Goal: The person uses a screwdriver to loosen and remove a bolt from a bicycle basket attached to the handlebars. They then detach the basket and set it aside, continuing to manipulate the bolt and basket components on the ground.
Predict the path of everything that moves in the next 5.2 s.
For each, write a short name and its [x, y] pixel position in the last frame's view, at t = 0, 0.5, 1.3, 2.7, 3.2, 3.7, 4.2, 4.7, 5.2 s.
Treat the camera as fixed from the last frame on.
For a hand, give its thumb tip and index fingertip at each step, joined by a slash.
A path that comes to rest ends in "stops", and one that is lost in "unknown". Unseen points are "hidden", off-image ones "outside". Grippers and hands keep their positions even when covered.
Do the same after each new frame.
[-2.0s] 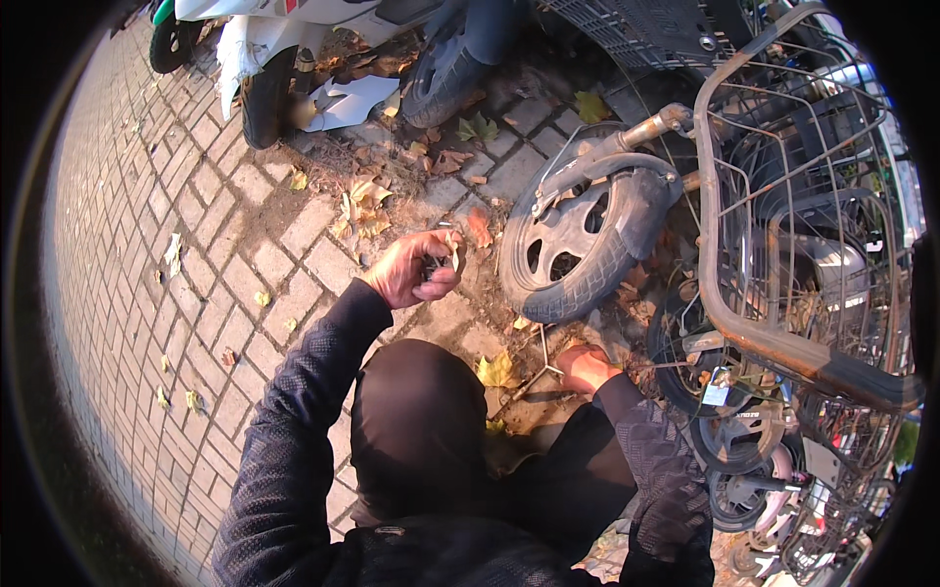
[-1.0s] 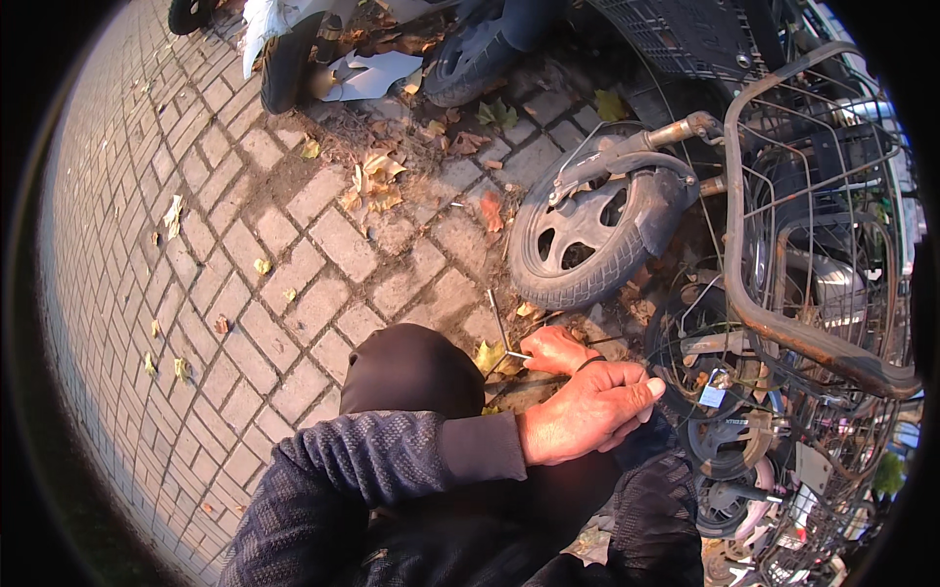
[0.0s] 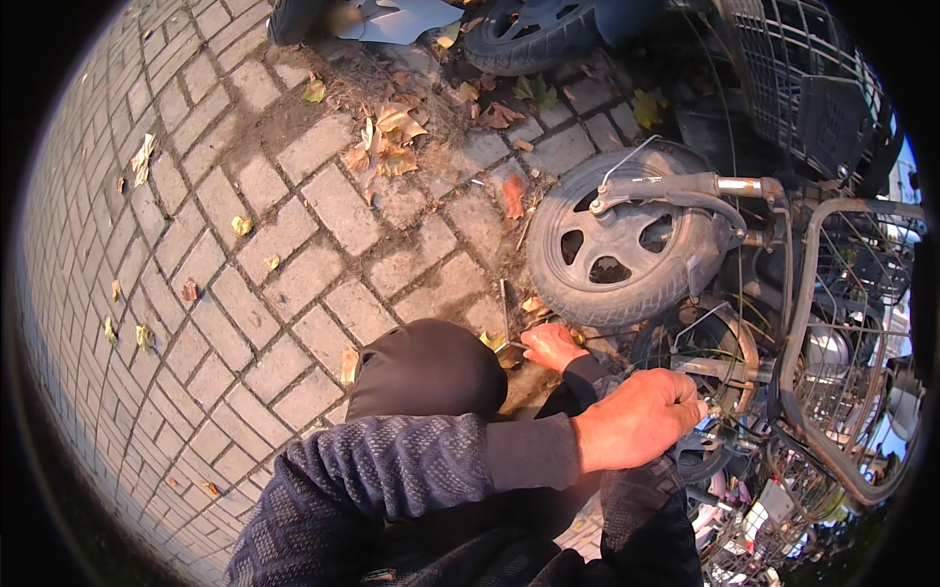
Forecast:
Y-shaped metal socket wrench: [508, 342] [506, 341] [506, 334] [500, 329] [487, 329] [556, 368] [610, 416] [621, 422] [626, 418]
left hand: [705, 407]/[674, 425] [704, 406]/[667, 422] [700, 390]/[676, 402] [644, 496]/[629, 505] [651, 477]/[640, 485] [662, 491]/[646, 496] [668, 469]/[651, 475] [662, 432]/[649, 441] [656, 432]/[645, 438]
right hand: [528, 353]/[533, 345] [528, 353]/[534, 345] [540, 353]/[546, 349] [565, 332]/[558, 333] [547, 316]/[546, 317] [540, 406]/[533, 393] [587, 447]/[590, 445] [604, 447]/[608, 447] [602, 447]/[608, 447]

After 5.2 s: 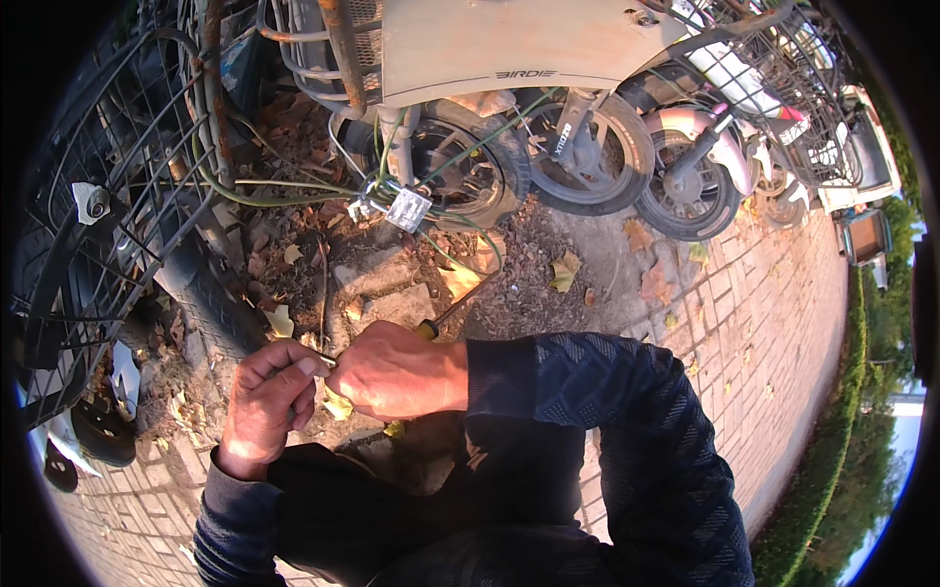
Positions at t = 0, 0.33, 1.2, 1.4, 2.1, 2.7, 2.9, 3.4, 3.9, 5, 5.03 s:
Y-shaped metal socket wrench: [332, 361] [321, 354] [308, 367] [309, 366] [315, 397] [310, 407] [305, 405] [310, 420] [296, 439] [301, 450] [300, 451]
yellow-handled screwdriver: [430, 327] [430, 327] [430, 327] [430, 327] [430, 327] [430, 327] [430, 327] [430, 327] [387, 304] [328, 302] [329, 303]
left hand: [309, 360]/[319, 375] [302, 364]/[315, 364] [349, 408]/[359, 393] [353, 404]/[360, 385] [346, 404]/[351, 386] [362, 430]/[353, 415] [365, 437]/[357, 423] [374, 455]/[369, 447] [352, 465]/[356, 463] [357, 475]/[353, 475] [356, 476]/[353, 476]
right hand: [364, 400]/[371, 392] [355, 400]/[363, 386] [340, 411]/[350, 395] [339, 412]/[349, 394] [328, 420]/[311, 378] [339, 335]/[325, 306] [355, 343]/[337, 313] [335, 322]/[328, 296] [337, 312]/[331, 298] [303, 355]/[320, 375] [301, 360]/[320, 379]

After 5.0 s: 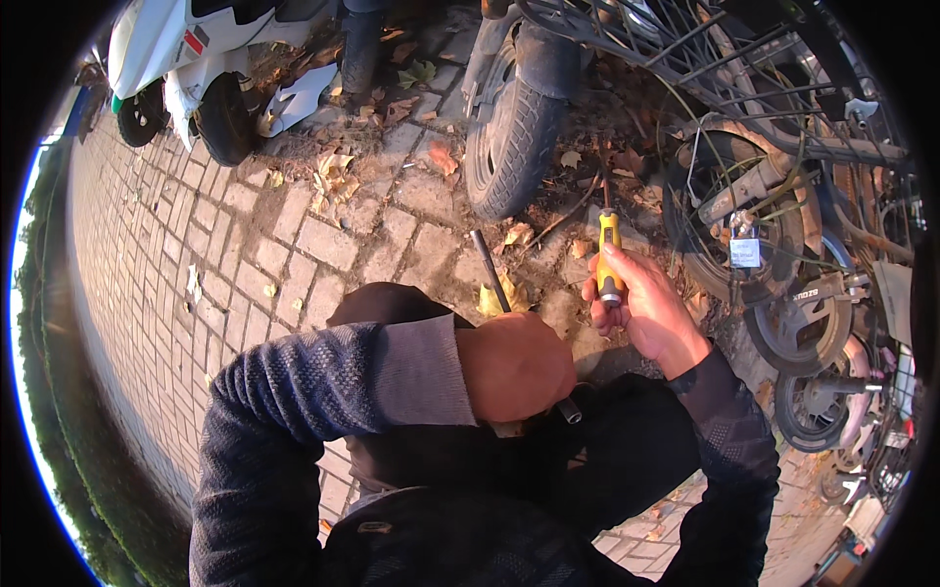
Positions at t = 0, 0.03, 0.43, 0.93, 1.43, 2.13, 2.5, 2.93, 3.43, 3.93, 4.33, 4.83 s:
Y-shaped metal socket wrench: [515, 326] [517, 327] [521, 329] [517, 333] [521, 334] [523, 330] [514, 314] [514, 307] [511, 311] [506, 300] [516, 285] [530, 278]
yellow-handled screwdriver: [608, 232] [609, 234] [624, 232] [608, 251] [609, 252] [607, 250] [603, 277] [597, 296] [594, 296] [592, 289] [584, 293] [585, 295]
left hand: [557, 394]/[542, 389] [559, 395]/[545, 390] [561, 404]/[543, 395] [547, 408]/[538, 396] [547, 401]/[533, 393] [562, 408]/[540, 400] [563, 398]/[553, 385] [563, 389]/[552, 375] [555, 396]/[550, 378] [537, 384]/[541, 367] [536, 365]/[543, 353] [546, 346]/[548, 336]
right hand: [599, 259]/[581, 284] [595, 261]/[579, 286] [618, 250]/[619, 265] [610, 267]/[624, 273] [614, 266]/[629, 275] [620, 276]/[635, 276] [614, 296]/[628, 290] [609, 309]/[622, 304] [606, 312]/[622, 306] [612, 307]/[627, 302] [622, 344]/[629, 299] [608, 324]/[620, 298]

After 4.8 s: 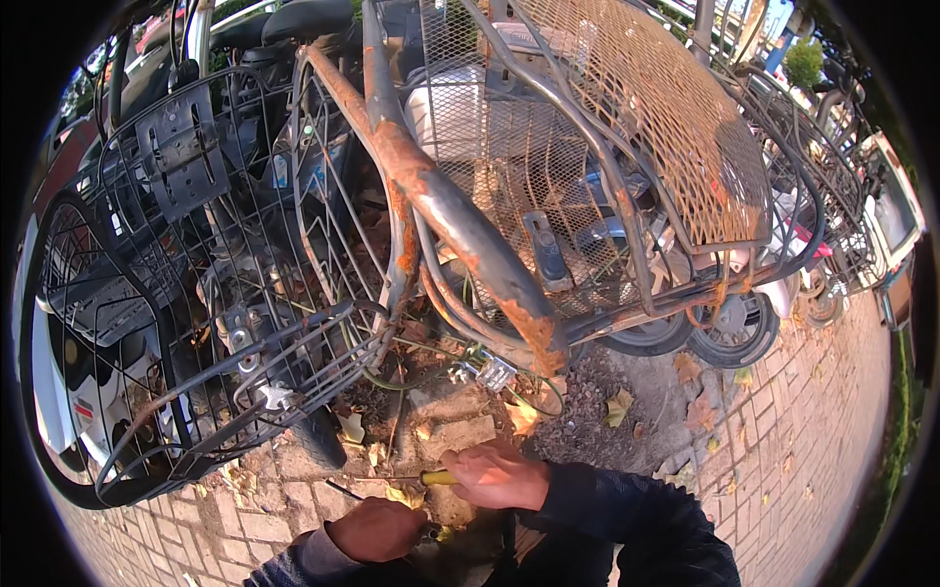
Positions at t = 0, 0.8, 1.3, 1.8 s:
Y-shaped metal socket wrench: [370, 505] [393, 492] [400, 526] outside
yellow-handled screwdriver: [430, 477] [448, 471] [454, 506] outside
left hand: [412, 538]/[412, 530] [410, 498]/[398, 496] [412, 530]/[400, 534] outside
right hand: [457, 488]/[454, 462] [466, 486]/[486, 486] [469, 526]/[482, 514] outside

